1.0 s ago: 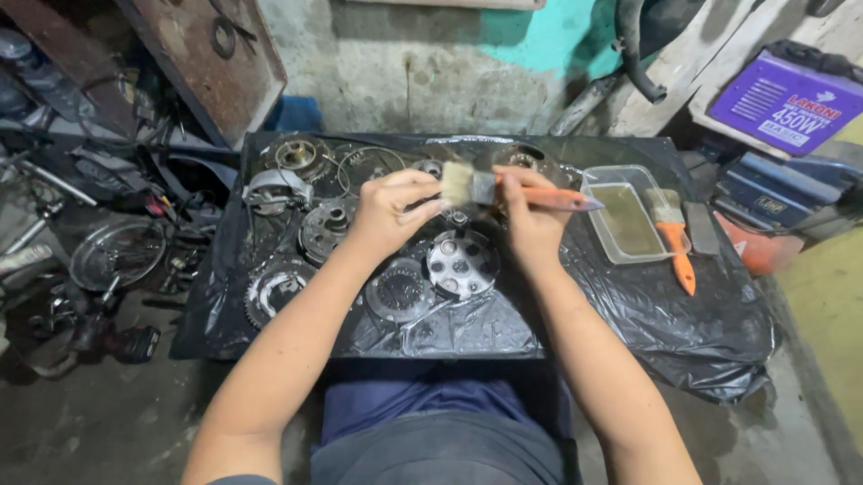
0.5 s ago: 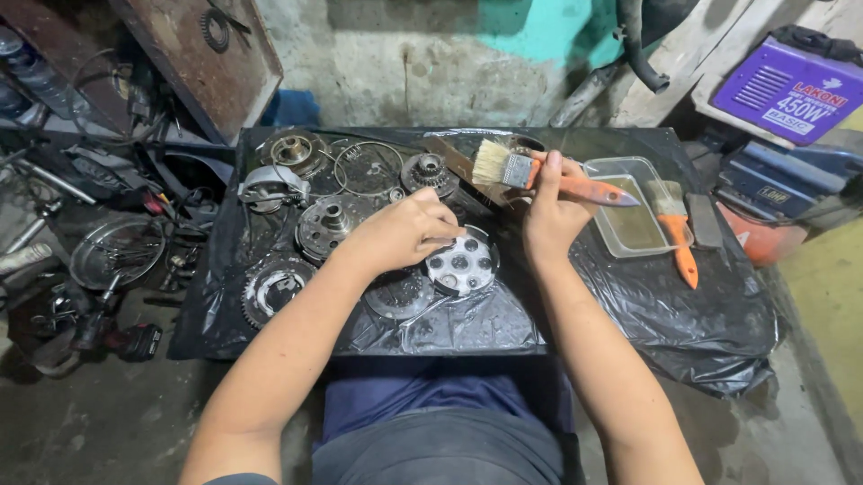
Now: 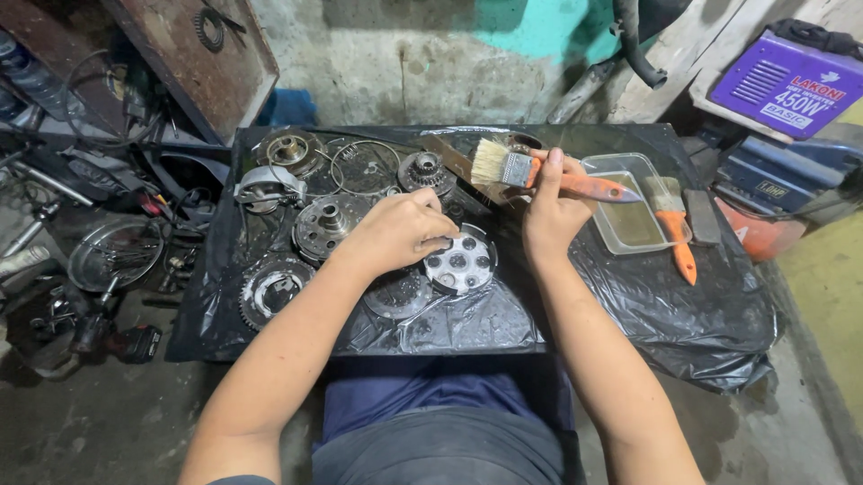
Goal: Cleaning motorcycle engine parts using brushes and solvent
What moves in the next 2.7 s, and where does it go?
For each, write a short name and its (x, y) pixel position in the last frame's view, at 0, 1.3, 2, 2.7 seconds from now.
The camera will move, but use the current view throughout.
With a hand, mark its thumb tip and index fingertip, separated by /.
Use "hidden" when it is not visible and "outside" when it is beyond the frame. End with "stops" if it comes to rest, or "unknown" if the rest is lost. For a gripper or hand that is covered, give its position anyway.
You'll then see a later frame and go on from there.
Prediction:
orange-handled paintbrush with purple tip: (554, 179) (542, 183) (515, 190) (545, 179)
left hand: (448, 245)/(452, 240) (405, 212)/(411, 206) (433, 189)/(436, 170) (427, 220)/(438, 211)
right hand: (555, 149)/(537, 154) (539, 155)/(521, 164) (500, 169)/(498, 168) (541, 156)/(527, 161)

